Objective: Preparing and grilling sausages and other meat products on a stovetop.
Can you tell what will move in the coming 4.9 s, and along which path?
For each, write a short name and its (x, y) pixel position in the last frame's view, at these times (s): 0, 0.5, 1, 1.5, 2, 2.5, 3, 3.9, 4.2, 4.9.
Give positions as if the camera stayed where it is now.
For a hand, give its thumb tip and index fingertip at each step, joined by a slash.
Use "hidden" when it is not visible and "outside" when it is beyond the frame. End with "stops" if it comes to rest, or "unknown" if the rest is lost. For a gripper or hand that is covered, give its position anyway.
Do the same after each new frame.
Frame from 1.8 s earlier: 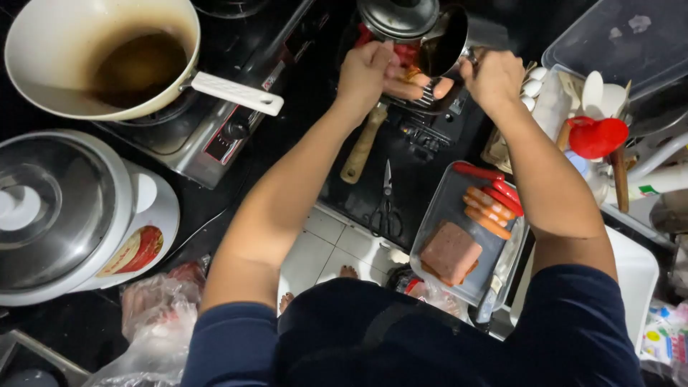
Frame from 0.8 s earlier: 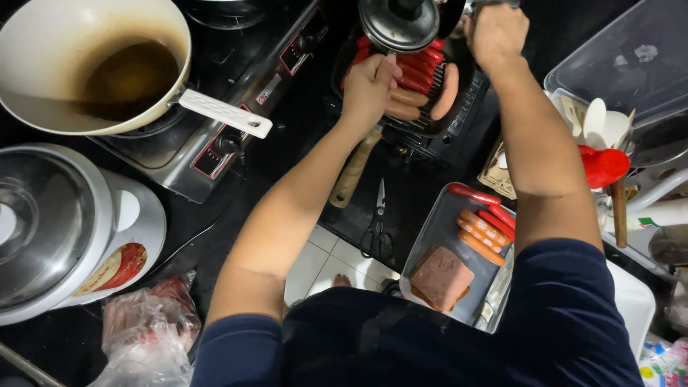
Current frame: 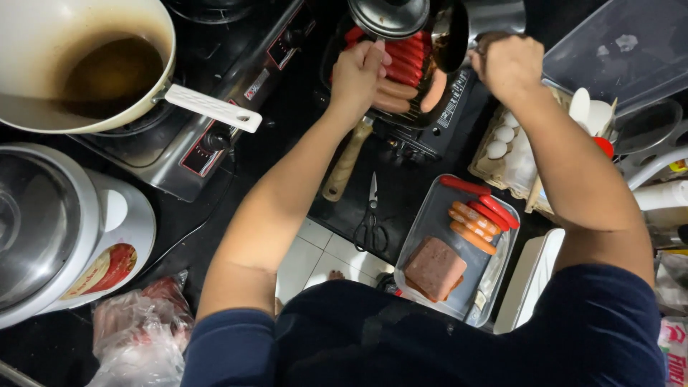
stainless steel oil pot: (476, 28) (425, 18) outside outside (468, 8) (457, 28) (448, 41) outside outside (337, 267)
small steel lid with black knob: (388, 9) (380, 1) outside outside outside (457, 14) (448, 29) outside outside (355, 226)
round metal oil strainer: (387, 28) (378, 19) (367, 3) (370, 10) (415, 20) (453, 40) hidden hidden hidden hidden
left hand: (380, 43)/(390, 65) (371, 31)/(382, 55) (361, 20)/(373, 43) (361, 24)/(374, 48) (402, 38)/(417, 51) (441, 51)/(446, 71) (432, 64)/(436, 84) (489, 302)/(498, 301) (535, 306)/(517, 317) (232, 279)/(235, 267)
right hand: (469, 51)/(489, 61) (419, 47)/(434, 48) (402, 1)/outside (437, 9)/(458, 10) (472, 26)/(496, 38) (472, 52)/(476, 77) (460, 65)/(461, 92) outside outside (414, 265)/(415, 288)

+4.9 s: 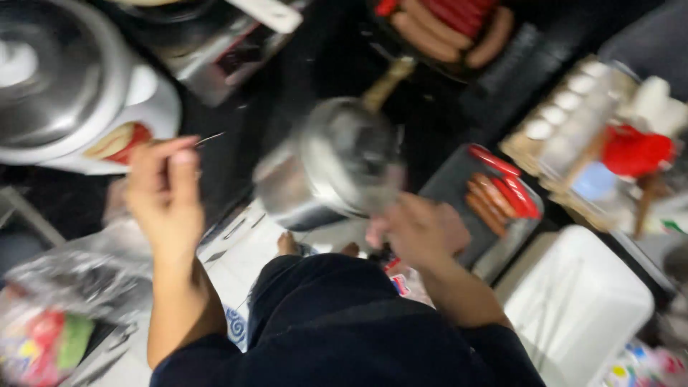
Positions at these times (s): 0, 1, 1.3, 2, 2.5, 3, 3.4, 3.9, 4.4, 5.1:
stainless steel oil pot: (317, 172) (200, 141) (194, 140) (194, 140) (195, 153) (203, 143) (168, 108) (158, 86) (151, 71) (161, 75)
small steel lid with black knob: (353, 153) (197, 130) (253, 98) (215, 124) stops
round metal oil strainer: hidden hidden (193, 135) (193, 135) (194, 149) (201, 137) (168, 100) (157, 74) (147, 59) (158, 63)
cream wok with white handle: (204, 5) (204, 5) (204, 5) (204, 5) outside outside outside outside outside outside
left hand: (213, 153)/(219, 143) (218, 177)/(228, 187) (203, 175)/(211, 186) (222, 197)/(215, 187) (228, 185)/(239, 200) (232, 180)/(247, 186) (207, 156)/(221, 170) (189, 129)/(207, 146) (181, 114)/(197, 133) (193, 116)/(205, 135)
right hand: (401, 206)/(395, 228) (210, 142)/(209, 132) (271, 89)/(271, 82) outside (229, 33)/(228, 27) (302, 113)/(292, 94) (323, 147)/(329, 120) (345, 158)/(353, 128) (346, 145)/(352, 107) (347, 130)/(353, 98)

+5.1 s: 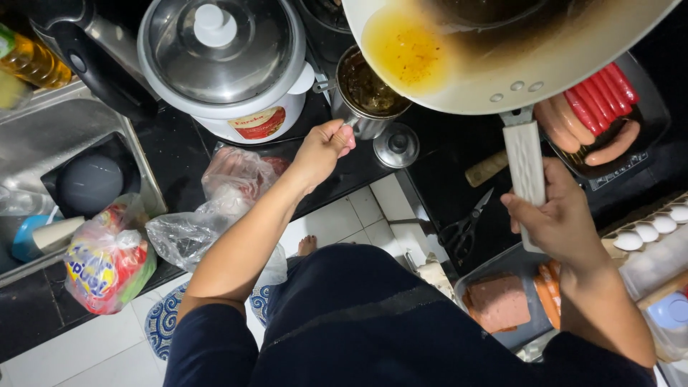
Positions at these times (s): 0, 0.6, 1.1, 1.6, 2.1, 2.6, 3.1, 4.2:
stainless steel oil pot: (369, 95) (361, 104) (352, 123) (349, 134) (347, 142) (348, 145) (351, 150) (350, 144)
round metal oil strainer: (371, 84) (361, 98) (352, 119) (350, 130) (348, 139) (349, 143) (352, 148) (351, 141)
cream wok with white handle: (503, 32) (474, 38) (443, 54) (422, 67) (419, 70) (425, 68) (423, 69) (440, 67)
left hand: (349, 128)/(352, 147) (345, 138)/(347, 157) (343, 156)/(349, 172) (341, 169)/(347, 182) (341, 177)/(346, 189) (341, 179)/(346, 193) (344, 187)/(350, 198) (464, 204)/(463, 192)
right hand: (505, 196)/(519, 169) (484, 201)/(497, 175) (464, 213)/(478, 198) (457, 218)/(469, 209) (452, 220)/(463, 210) (452, 219)/(463, 207) (452, 221)/(464, 210) (434, 225)/(447, 205)

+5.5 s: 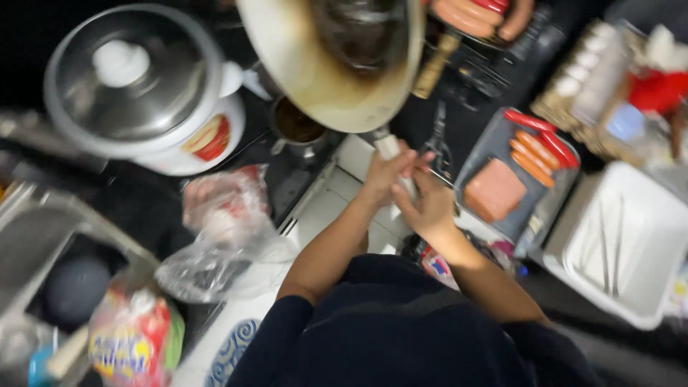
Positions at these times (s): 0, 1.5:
cream wok with white handle: (335, 45) (305, 19)
left hand: (420, 149)/(407, 171) (413, 129)/(401, 140)
right hand: (394, 186)/(404, 177) (604, 104)/(625, 90)

